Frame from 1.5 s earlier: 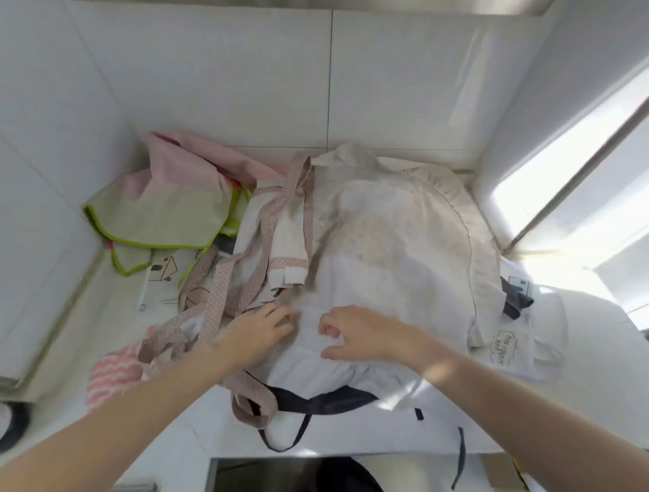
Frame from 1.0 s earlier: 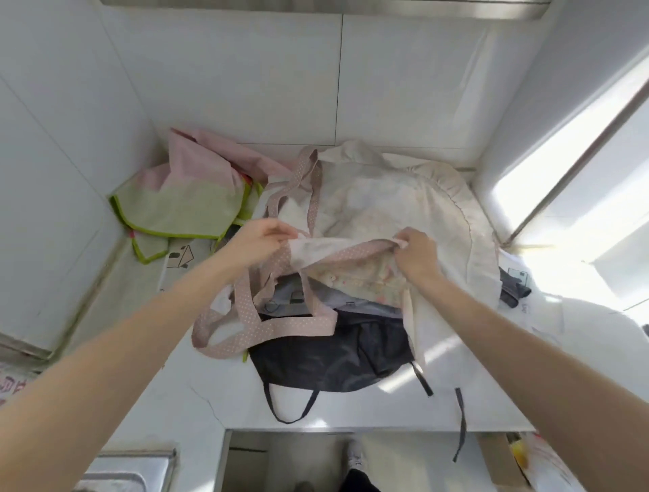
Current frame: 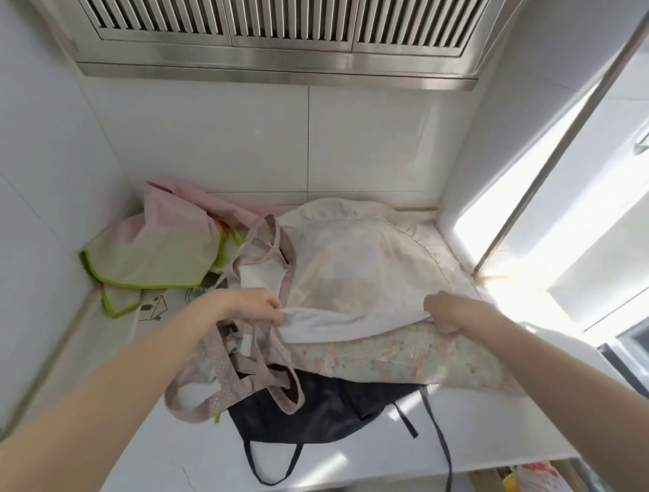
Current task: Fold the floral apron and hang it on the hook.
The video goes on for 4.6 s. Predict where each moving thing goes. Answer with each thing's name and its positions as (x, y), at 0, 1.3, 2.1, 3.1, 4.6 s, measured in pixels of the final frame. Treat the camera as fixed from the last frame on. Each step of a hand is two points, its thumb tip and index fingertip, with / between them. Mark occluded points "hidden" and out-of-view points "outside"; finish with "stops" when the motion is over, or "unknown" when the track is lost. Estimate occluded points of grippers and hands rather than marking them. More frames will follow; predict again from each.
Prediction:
floral apron with pink dotted trim: (345, 299) (338, 283) (328, 284) (331, 291) (343, 297)
left hand: (286, 322)/(271, 318) (238, 309)/(219, 302) (205, 274)/(185, 249) (316, 325)/(337, 295) (323, 375)/(315, 327)
right hand: (445, 325)/(433, 313) (310, 317)/(296, 302) (304, 291)/(299, 292) (429, 324)/(423, 305) (389, 356)/(389, 317)

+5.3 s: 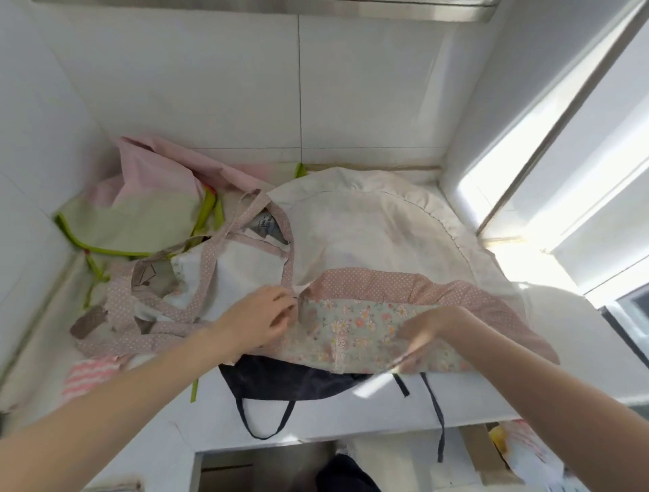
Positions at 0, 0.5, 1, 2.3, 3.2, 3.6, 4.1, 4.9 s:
floral apron with pink dotted trim: (340, 279) (329, 277) (333, 275) (340, 283) (348, 264) (345, 290) (342, 292) (339, 281)
left hand: (299, 320)/(300, 302) (275, 270)/(261, 279) (264, 260)/(261, 258) (327, 286)/(324, 285) (290, 166)/(289, 171) (300, 279)/(307, 272) (305, 235)/(305, 245) (273, 230)/(267, 223)
right hand: (397, 365)/(403, 345) (280, 287)/(279, 281) (411, 266)/(420, 267) (437, 291)/(435, 294) (401, 170)/(389, 167) (415, 271)/(405, 274) (383, 243)/(379, 236) (378, 221)/(387, 227)

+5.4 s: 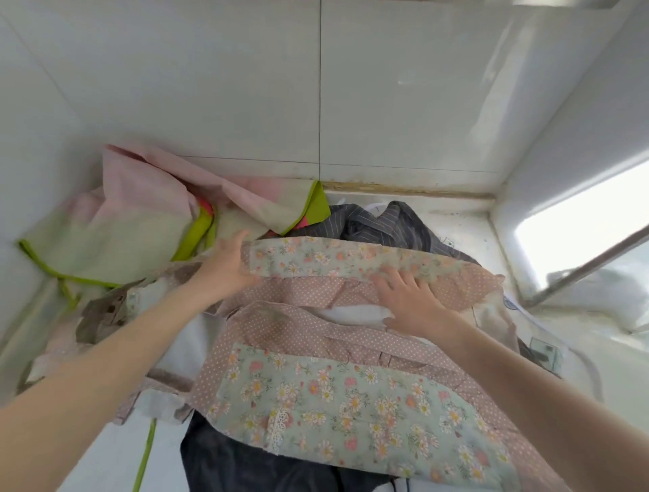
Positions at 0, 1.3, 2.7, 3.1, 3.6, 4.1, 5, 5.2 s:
floral apron with pink dotted trim: (309, 335) (315, 357) (312, 353) (314, 350) (306, 356) (332, 358) (331, 376) (315, 396)
left hand: (261, 275)/(248, 228) (295, 341)/(311, 285) (308, 301)/(306, 265) (317, 357)/(317, 310) (378, 372)/(383, 333) (349, 291)/(367, 258) (288, 340)/(301, 324) (255, 459)/(283, 424)
right hand: (388, 314)/(373, 271) (424, 340)/(406, 337) (314, 315)/(324, 289) (339, 335)/(345, 289) (399, 369)/(419, 330) (452, 321)/(456, 284) (479, 336)/(476, 344) (472, 417)/(456, 410)

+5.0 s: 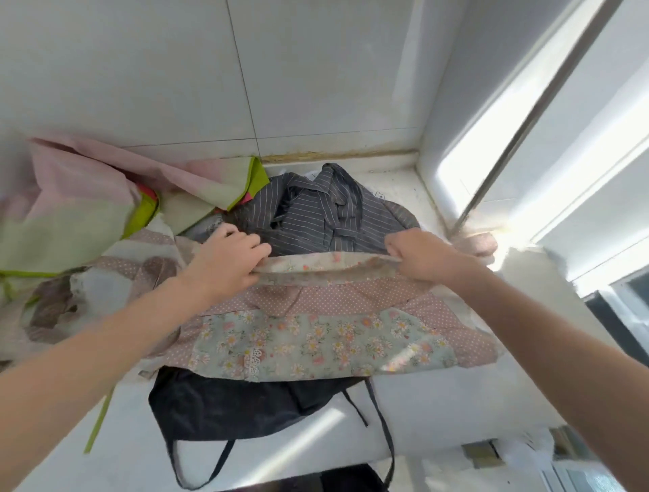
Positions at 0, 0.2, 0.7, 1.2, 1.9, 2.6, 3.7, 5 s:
floral apron with pink dotted trim: (284, 309) (275, 332) (269, 340) (269, 344) (271, 343) (302, 338) (334, 320) (308, 319)
left hand: (243, 289)/(250, 269) (228, 395)/(249, 360) (277, 389)/(281, 365) (273, 392)/(268, 390) (328, 373)/(314, 308) (325, 306)/(302, 300) (74, 343)/(45, 306) (157, 331)/(130, 339)
right hand: (404, 254)/(399, 259) (407, 320)/(397, 321) (417, 354)/(400, 338) (361, 374)/(335, 357) (349, 334)/(358, 300) (420, 276)/(431, 285) (292, 310)/(294, 281) (200, 330)/(209, 284)

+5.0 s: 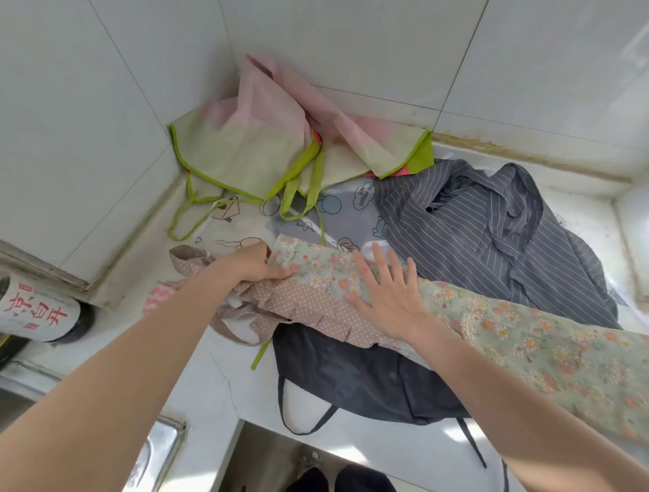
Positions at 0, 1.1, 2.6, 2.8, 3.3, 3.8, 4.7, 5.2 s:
floral apron with pink dotted trim: (451, 325) (410, 259) (380, 269) (378, 267) (371, 252) (371, 251) (363, 237) (351, 258)
left hand: (296, 270)/(269, 267) (259, 42)/(241, 28) (357, 428)/(385, 394) (390, 429)/(384, 407) (370, 356)/(356, 379) (415, 389)/(412, 334) (353, 331)/(356, 321) (324, 339)/(319, 371)
right hand: (347, 289)/(357, 246) (371, 191)/(372, 189) (505, 398)/(450, 375) (461, 396)/(438, 371) (437, 310)/(438, 319) (449, 371)/(422, 318) (422, 334)/(406, 309) (408, 320)/(430, 341)

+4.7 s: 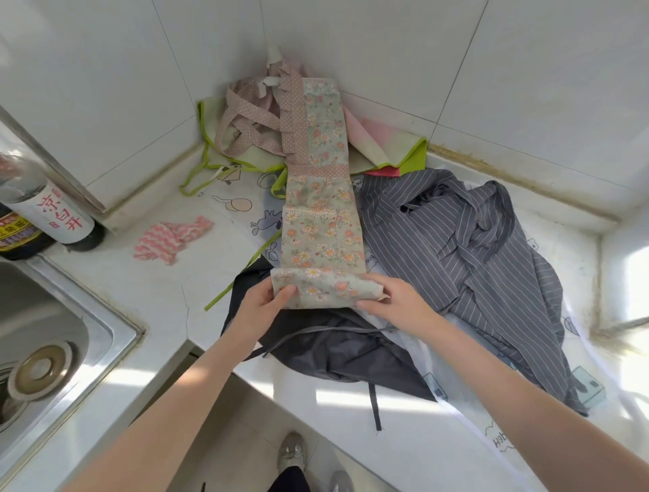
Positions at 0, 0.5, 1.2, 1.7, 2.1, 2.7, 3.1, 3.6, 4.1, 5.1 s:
floral apron with pink dotted trim: (320, 208) (309, 226) (312, 228) (310, 218) (308, 194) (308, 191) (310, 193) (312, 191) (308, 211) (315, 226)
left hand: (294, 285)/(300, 278) (274, 292)/(260, 314) (311, 328)/(298, 287) (286, 320)/(289, 274) (280, 260)/(278, 260) (295, 240)/(278, 210) (301, 245)/(300, 219) (294, 276)/(297, 226) (280, 269)/(283, 252) (325, 294)/(326, 246)
right hand: (356, 304)/(349, 281) (350, 292)/(360, 309) (365, 303)/(359, 294) (359, 330)/(343, 276) (338, 262)/(351, 271) (345, 240)/(355, 253) (348, 239)/(356, 249) (347, 268)/(332, 227) (337, 269)/(333, 262) (332, 249)/(335, 231)

